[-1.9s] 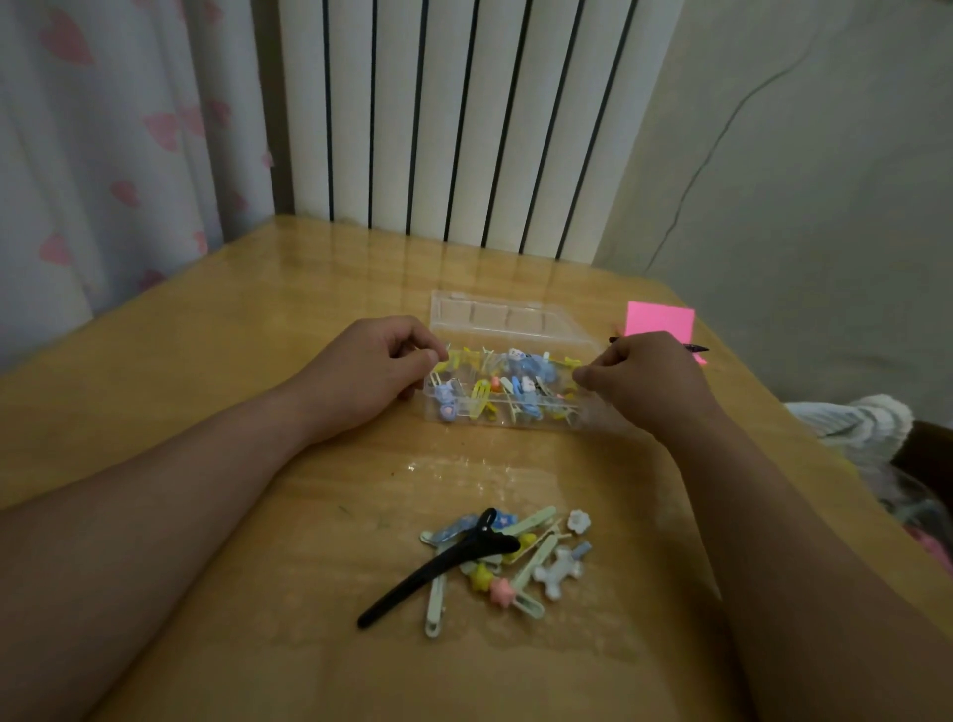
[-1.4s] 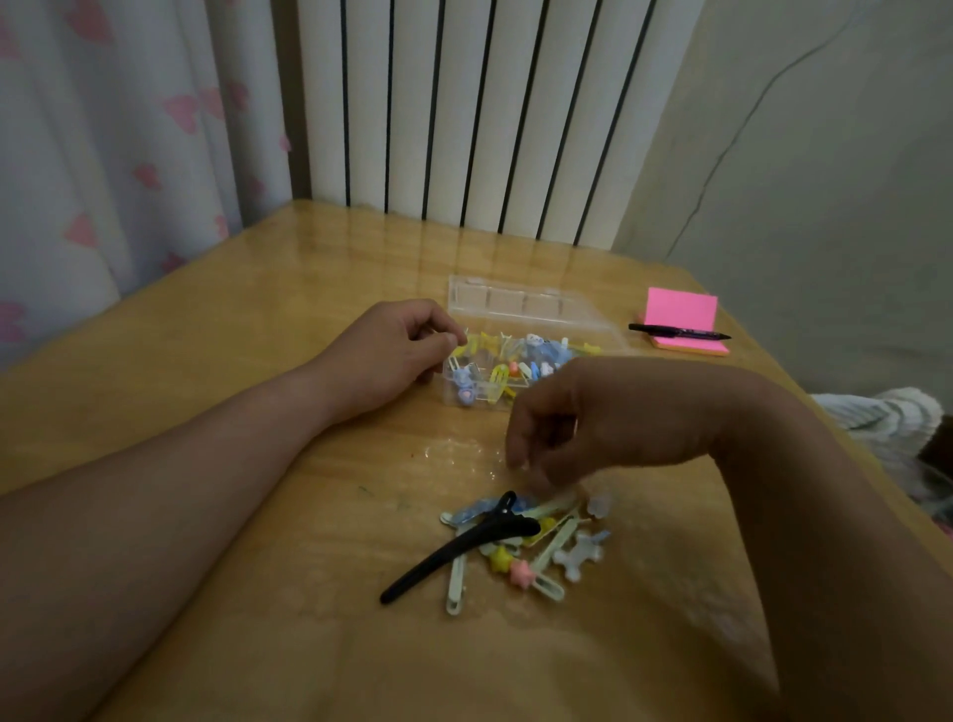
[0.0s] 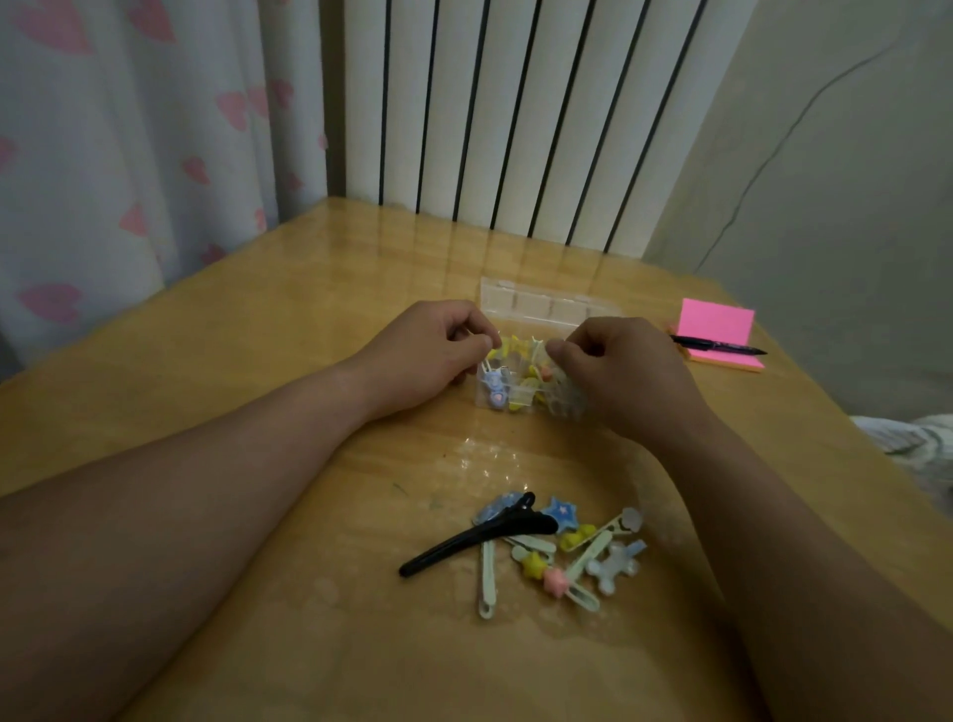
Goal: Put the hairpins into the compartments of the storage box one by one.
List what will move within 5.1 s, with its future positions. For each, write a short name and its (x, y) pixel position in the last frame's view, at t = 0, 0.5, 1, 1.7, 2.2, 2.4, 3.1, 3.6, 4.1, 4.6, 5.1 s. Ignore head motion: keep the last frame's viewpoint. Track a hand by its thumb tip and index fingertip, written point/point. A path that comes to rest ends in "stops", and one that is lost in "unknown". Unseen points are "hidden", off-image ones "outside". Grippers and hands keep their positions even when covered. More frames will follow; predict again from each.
white flower hair clip: (630, 520) (630, 520) (630, 520) (630, 520) (630, 520) (630, 520) (630, 520) (626, 502) (644, 388) hidden hidden
blue star hair clip: (561, 515) (561, 515) (556, 513) (569, 435) (638, 399) (640, 407) (643, 412) stops
right hand: (551, 340)/(562, 364) (533, 353)/(550, 382) (554, 524)/(537, 499) (559, 443)/(540, 422) (632, 379)/(642, 382) (640, 382)/(641, 390) (605, 455)/(581, 439) (630, 506)/(613, 499) (652, 377)/(644, 378) (651, 375)/(646, 383) (609, 530)/(591, 523)

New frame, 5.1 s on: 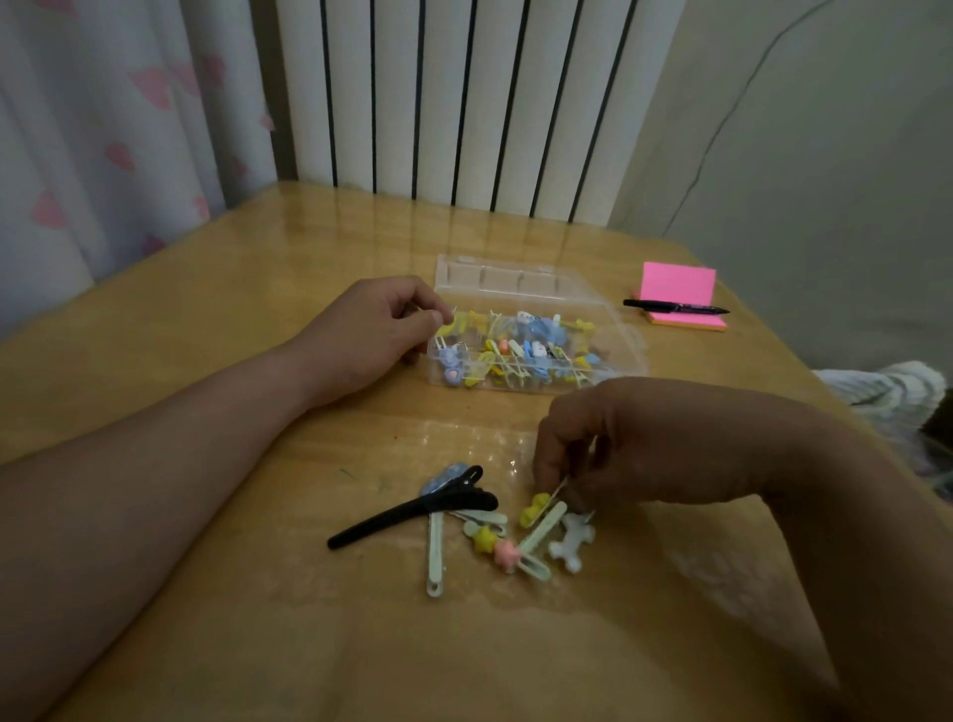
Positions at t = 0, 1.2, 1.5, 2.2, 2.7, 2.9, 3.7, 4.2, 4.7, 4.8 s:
white bone-shaped hair clip: (572, 540) (572, 540) (572, 540) (572, 540) (571, 542) (572, 539) (636, 300) (609, 352) hidden hidden
yellow flower hair clip: (538, 508) (596, 349) (586, 355) hidden hidden hidden hidden hidden hidden hidden
right hand: (564, 497)/(544, 492) (609, 349)/(609, 353) (593, 336)/(624, 374) (580, 334)/(599, 364) (588, 528)/(569, 504) (592, 528)/(572, 506) (657, 312)/(656, 313) (616, 344)/(613, 350) (616, 326)/(622, 351) (614, 316)/(624, 338)

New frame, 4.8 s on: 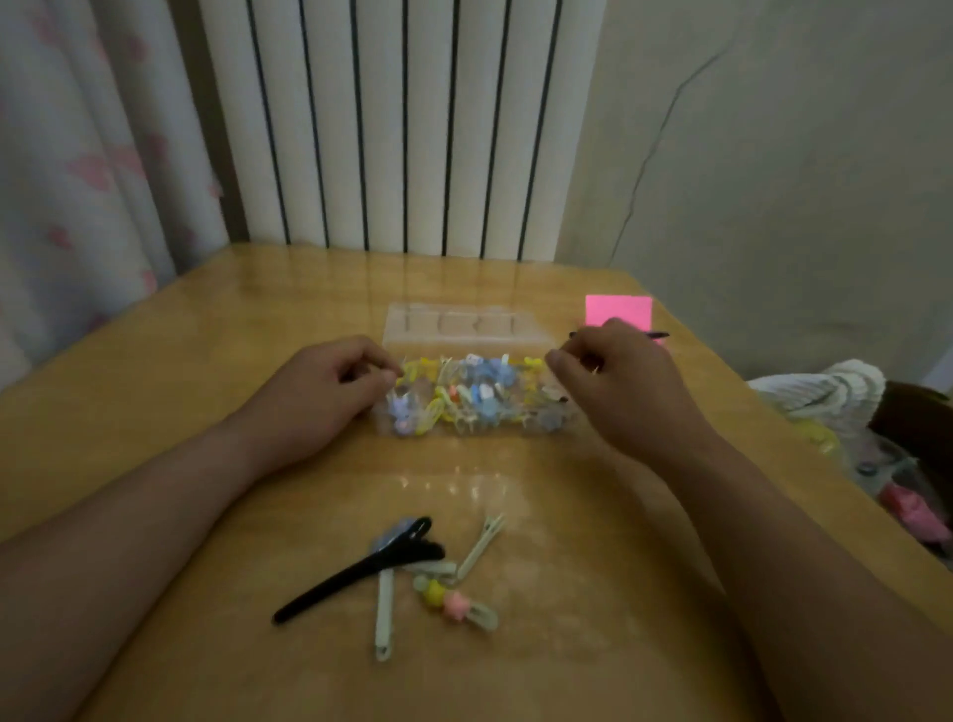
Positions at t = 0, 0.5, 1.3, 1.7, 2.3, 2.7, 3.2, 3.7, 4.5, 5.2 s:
long black hair clip: (363, 569) (363, 569) (363, 569) (363, 569) (363, 569) (367, 563) (350, 533) stops
hair clip with yellow and pink stars: (454, 604) (454, 604) (454, 604) (454, 604) (454, 604) (454, 604) (454, 604) (470, 558) (424, 371) hidden
pale green hair clip: (479, 548) (479, 548) (494, 343) (422, 396) hidden hidden hidden hidden hidden hidden
left hand: (389, 374)/(399, 379) (391, 371)/(397, 377) (393, 371)/(399, 376) (395, 372)/(398, 368) (394, 373)/(397, 371) (392, 372)/(395, 368) (392, 373)/(395, 370) (393, 372)/(398, 369) (387, 364)/(393, 361) (388, 365)/(392, 360)
right hand: (552, 353)/(565, 373) (468, 452)/(484, 463) (500, 358)/(504, 366) (425, 390)/(433, 380) (451, 370)/(468, 383) (422, 552)/(415, 522) (418, 545)/(461, 533) (470, 568)/(481, 562) (427, 369)/(431, 369) (436, 371)/(451, 384)

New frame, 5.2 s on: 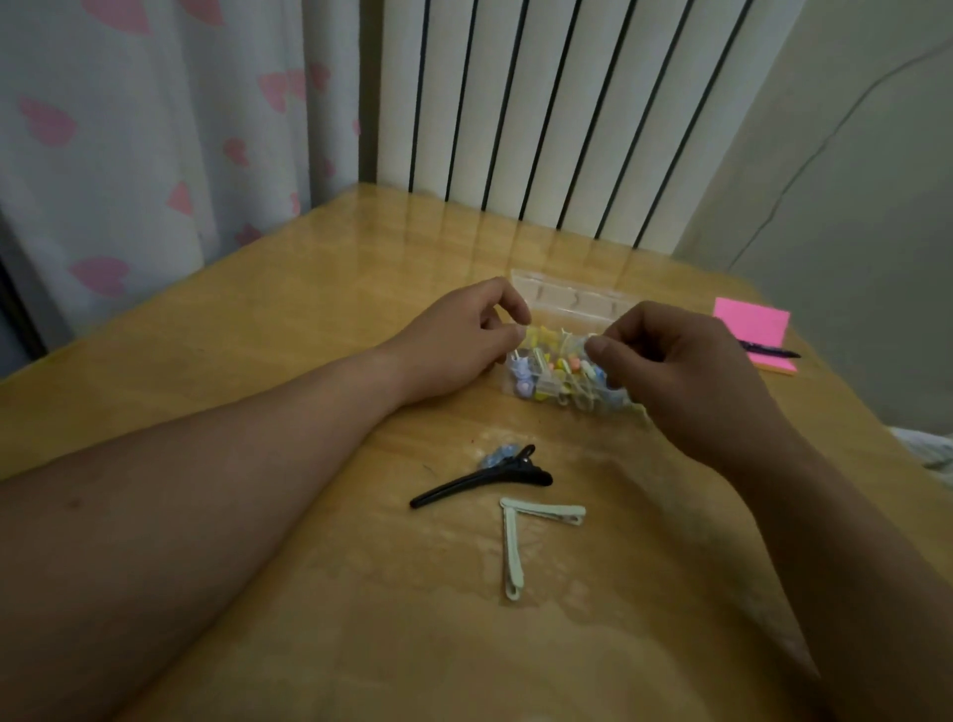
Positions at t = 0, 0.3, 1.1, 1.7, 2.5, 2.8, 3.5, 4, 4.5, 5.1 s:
pale green hair clip: (512, 551) (512, 551) (512, 551) (512, 551) (512, 551) (512, 551) (513, 568) (581, 429) (690, 351) (646, 383)
pale green hair clip: (546, 511) (546, 511) (624, 403) (674, 386) hidden hidden hidden hidden hidden hidden
right hand: (587, 342)/(596, 358) (557, 483)/(569, 479) (625, 419)/(618, 423) (667, 374)/(684, 376) (652, 352)/(660, 375) (617, 364)/(618, 363) (470, 585)/(549, 550) (569, 401)/(581, 424) (691, 340)/(688, 352) (662, 366)/(660, 374)

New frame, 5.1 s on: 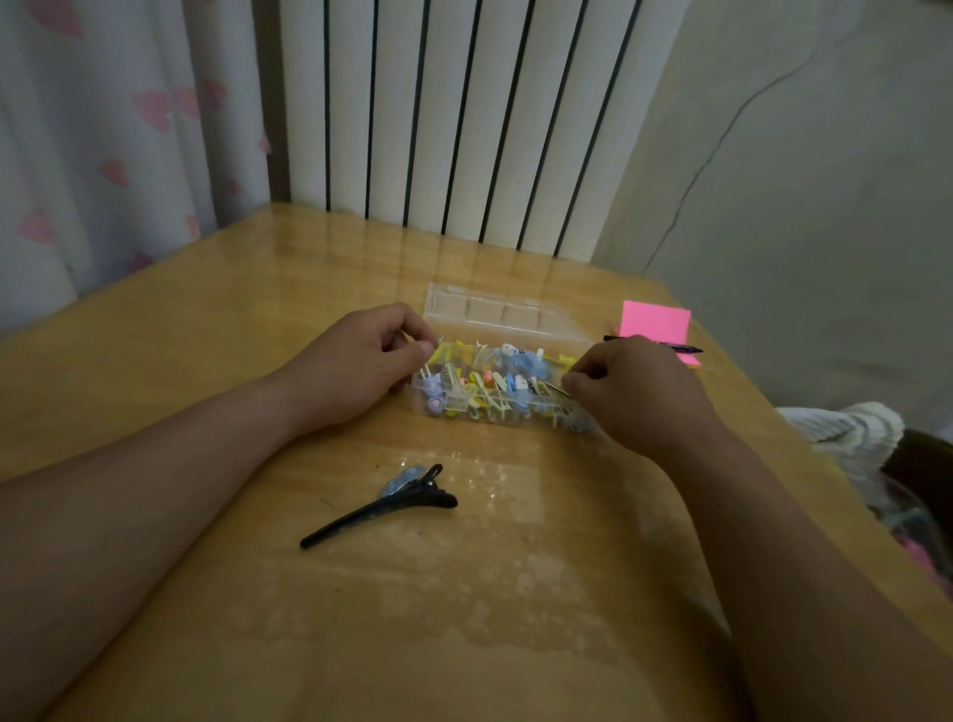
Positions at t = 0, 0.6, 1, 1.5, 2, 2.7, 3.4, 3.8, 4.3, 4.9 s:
long black hair clip: (384, 505) (384, 505) (384, 505) (384, 505) (384, 505) (384, 505) (399, 507) (404, 481) (548, 366) (540, 372)
light blue decorated hair clip: (402, 481) (402, 481) (405, 492) (449, 377) hidden hidden hidden hidden hidden hidden
right hand: (570, 373)/(570, 380) (456, 391)/(449, 391) (411, 478)/(397, 471) (459, 375)/(460, 378) (570, 378)/(573, 382) (514, 364)/(508, 366) (416, 520)/(408, 489) (450, 482)/(436, 460) (571, 376)/(571, 363) (567, 371)/(569, 359)

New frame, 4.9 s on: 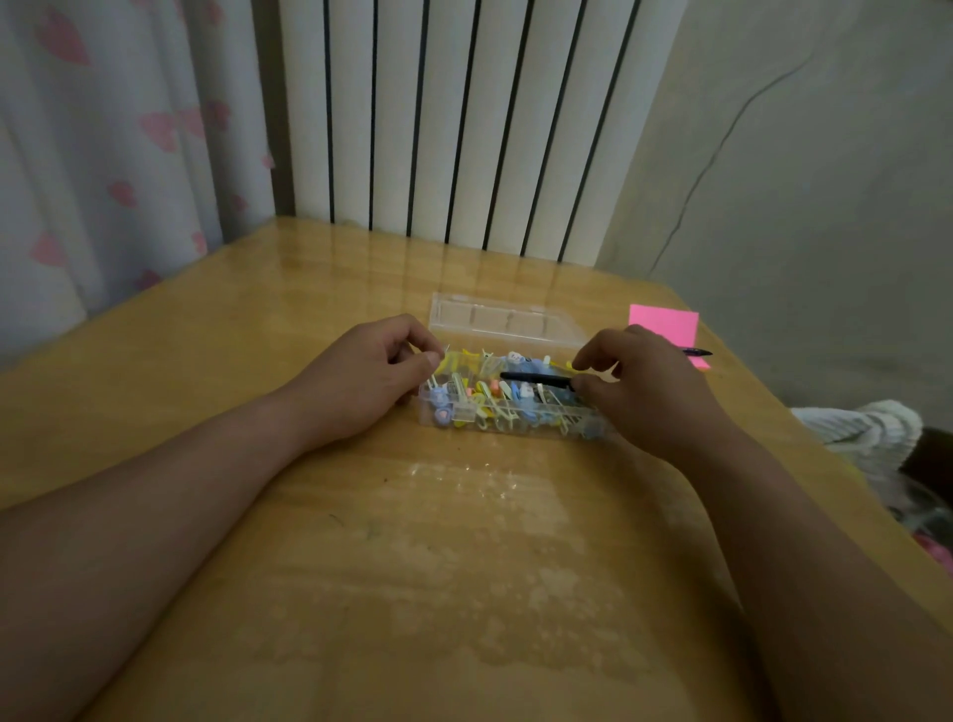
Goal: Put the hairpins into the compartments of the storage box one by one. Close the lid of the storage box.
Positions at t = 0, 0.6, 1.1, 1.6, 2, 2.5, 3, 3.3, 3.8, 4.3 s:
clear plastic storage box with hinged lid: (512, 389) (512, 389) (512, 389) (524, 378) (536, 388) (536, 392) (519, 386) (379, 341) (322, 272) (325, 273)
long black hair clip: (548, 380) (555, 383) (555, 383) (555, 383) (555, 383) (555, 383) (548, 384) (434, 347) (372, 290) (377, 285)
left hand: (434, 355)/(440, 358) (434, 354)/(430, 318) (412, 302)/(407, 316) (432, 317)/(455, 304) (427, 285)/(451, 314) (444, 356)/(451, 345) (498, 420)/(467, 366) (369, 375)/(347, 331) (317, 302)/(302, 268) (318, 303)/(302, 263)
right hand: (575, 378)/(576, 365) (611, 357)/(611, 351) (606, 335)/(608, 360) (607, 352)/(590, 324) (649, 334)/(611, 344) (624, 384)/(599, 373) (559, 430)/(586, 390) (436, 393)/(463, 354) (374, 316)/(402, 289) (376, 310)/(405, 279)

